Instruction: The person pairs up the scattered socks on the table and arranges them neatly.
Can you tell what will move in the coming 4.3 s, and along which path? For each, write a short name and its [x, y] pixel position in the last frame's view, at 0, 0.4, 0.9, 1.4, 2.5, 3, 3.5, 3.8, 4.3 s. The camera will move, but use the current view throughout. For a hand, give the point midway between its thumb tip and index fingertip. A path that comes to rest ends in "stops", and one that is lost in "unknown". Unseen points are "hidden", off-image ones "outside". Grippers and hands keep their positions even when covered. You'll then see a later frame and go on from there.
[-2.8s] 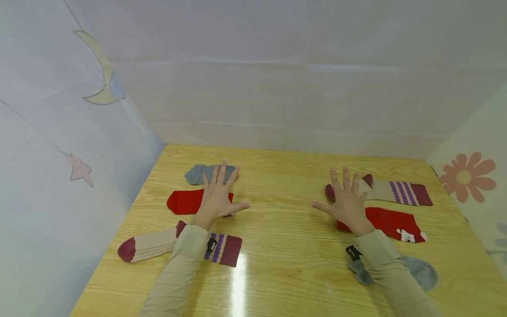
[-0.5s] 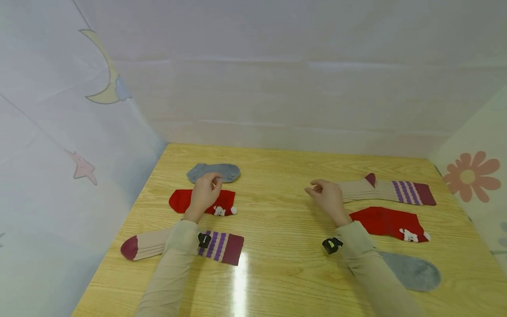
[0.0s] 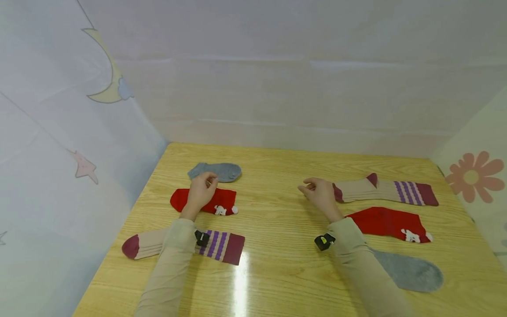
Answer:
left hand: [222, 179] [219, 178] [214, 176] [210, 174] [201, 170] [197, 167] stops
right hand: [307, 185] [302, 184] [295, 182] [286, 181] [270, 178] [262, 176] [256, 174] [252, 172] [246, 170]

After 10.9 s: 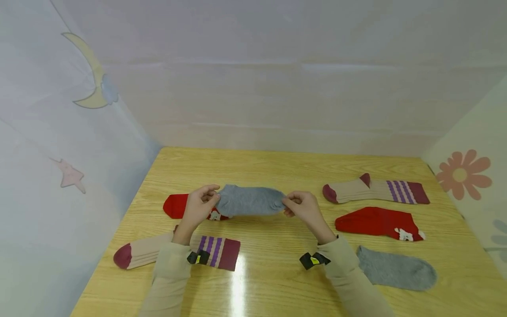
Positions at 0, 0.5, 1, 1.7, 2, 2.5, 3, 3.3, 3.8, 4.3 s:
gray ankle sock: [251, 201] [256, 206] [266, 209] [277, 214] [280, 218] [284, 225] [290, 239] [291, 243] stops
left hand: [224, 193] [229, 197] [237, 201] [246, 207] [249, 210] [254, 215] [260, 223] [262, 228] [262, 233] [259, 232]
right hand: [288, 202] [293, 206] [301, 210] [311, 217] [313, 220] [316, 225] [319, 232] [319, 236] [321, 242] [325, 243]

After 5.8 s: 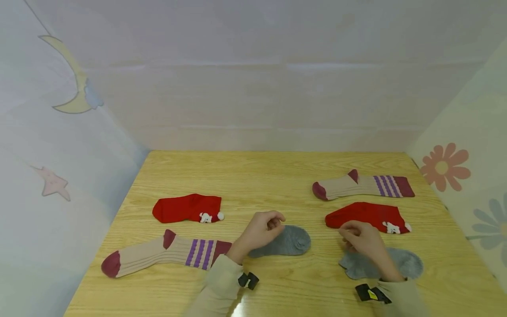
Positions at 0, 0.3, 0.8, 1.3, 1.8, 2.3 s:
left hand: [291, 226] [298, 227] [312, 234] [320, 239] [324, 240] [328, 241]
right hand: [345, 232] [352, 233] [364, 235] [374, 238] [387, 243] [396, 247]

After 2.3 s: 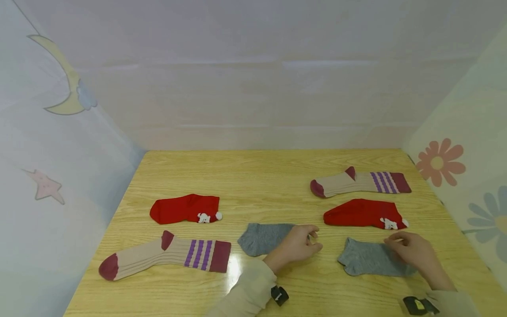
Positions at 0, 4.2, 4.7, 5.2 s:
left hand: [327, 238] [337, 264] [342, 263] [346, 257]

